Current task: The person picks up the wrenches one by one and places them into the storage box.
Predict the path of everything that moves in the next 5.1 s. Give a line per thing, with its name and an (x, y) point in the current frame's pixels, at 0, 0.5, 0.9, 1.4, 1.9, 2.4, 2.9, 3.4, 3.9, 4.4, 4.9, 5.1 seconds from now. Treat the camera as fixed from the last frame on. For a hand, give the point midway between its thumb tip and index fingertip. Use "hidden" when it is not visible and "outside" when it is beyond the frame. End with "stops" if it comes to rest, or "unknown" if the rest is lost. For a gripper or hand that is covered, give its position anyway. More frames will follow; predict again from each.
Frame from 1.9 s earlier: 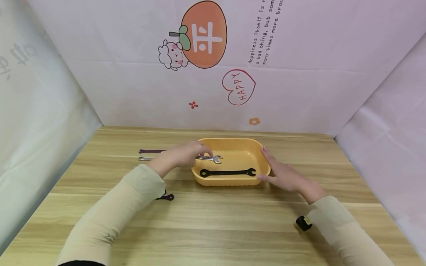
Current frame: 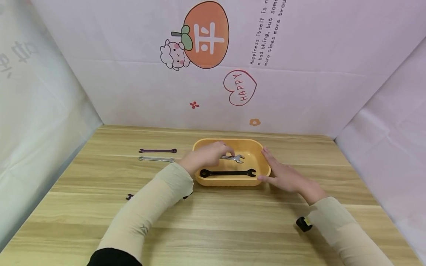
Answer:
larger silver open-end wrench: (224, 157) (226, 160) (228, 163) (227, 166) (227, 167) stops
left hand: (229, 158) (236, 162) (238, 165) (234, 165) (235, 166) (234, 167) (234, 167) (234, 165) (232, 156) (221, 156) (207, 158) (198, 161)

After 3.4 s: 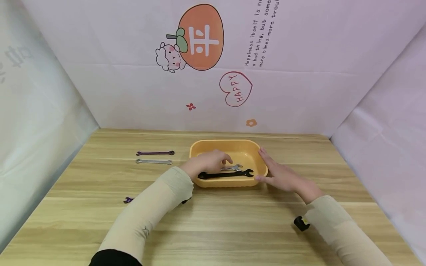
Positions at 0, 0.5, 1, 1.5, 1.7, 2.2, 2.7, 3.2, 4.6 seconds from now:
larger purple combination wrench: (130, 199) (130, 199) (130, 199) (130, 199) (130, 199) (130, 199) (130, 199) (130, 199) (146, 196)
left hand: (232, 165) (229, 157) (218, 157) (204, 159) (195, 162) (174, 174) (167, 186) (160, 196) (152, 196)

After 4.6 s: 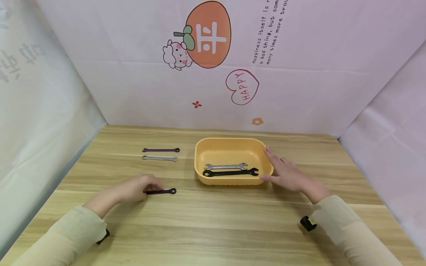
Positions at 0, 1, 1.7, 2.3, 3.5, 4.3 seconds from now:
larger purple combination wrench: (153, 192) (155, 190) (158, 182) (161, 167) (175, 154) (193, 151)
left hand: (158, 193) (160, 191) (163, 184) (166, 170) (180, 157) (198, 154)

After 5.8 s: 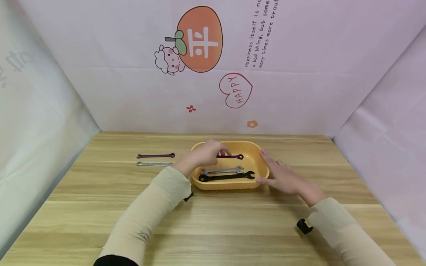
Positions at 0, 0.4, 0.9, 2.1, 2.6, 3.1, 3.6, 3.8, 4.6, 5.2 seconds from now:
larger purple combination wrench: (220, 157) (224, 159) (225, 159) (228, 165) stops
left hand: (226, 157) (229, 159) (232, 159) (234, 165) (235, 167) (233, 167) (233, 167) (235, 166) (232, 156) (221, 149)

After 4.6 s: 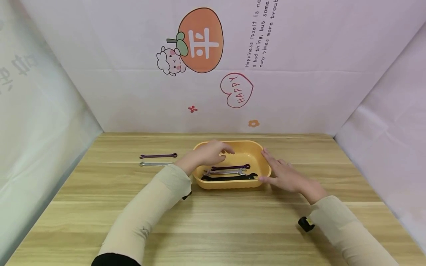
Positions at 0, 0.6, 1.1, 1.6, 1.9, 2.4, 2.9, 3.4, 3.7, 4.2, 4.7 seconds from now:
small silver wrench: (156, 164) (156, 164) (156, 164) (156, 164) (156, 164) (156, 164) (164, 164) (164, 164) (167, 163) stops
left hand: (234, 155) (223, 148) (201, 144) (180, 148) (173, 154) (169, 160) (167, 164) stops

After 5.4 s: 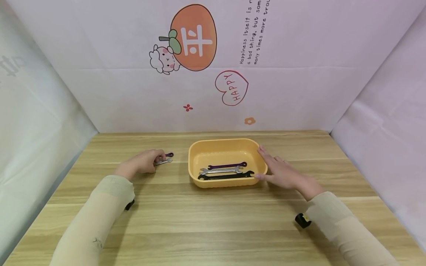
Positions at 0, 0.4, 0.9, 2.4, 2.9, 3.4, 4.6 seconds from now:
small silver wrench: (158, 163) (157, 162) (158, 161) (168, 152) (174, 150) (180, 148) (208, 146)
left hand: (162, 165) (162, 165) (162, 164) (173, 154) (180, 151) (186, 150) (214, 149)

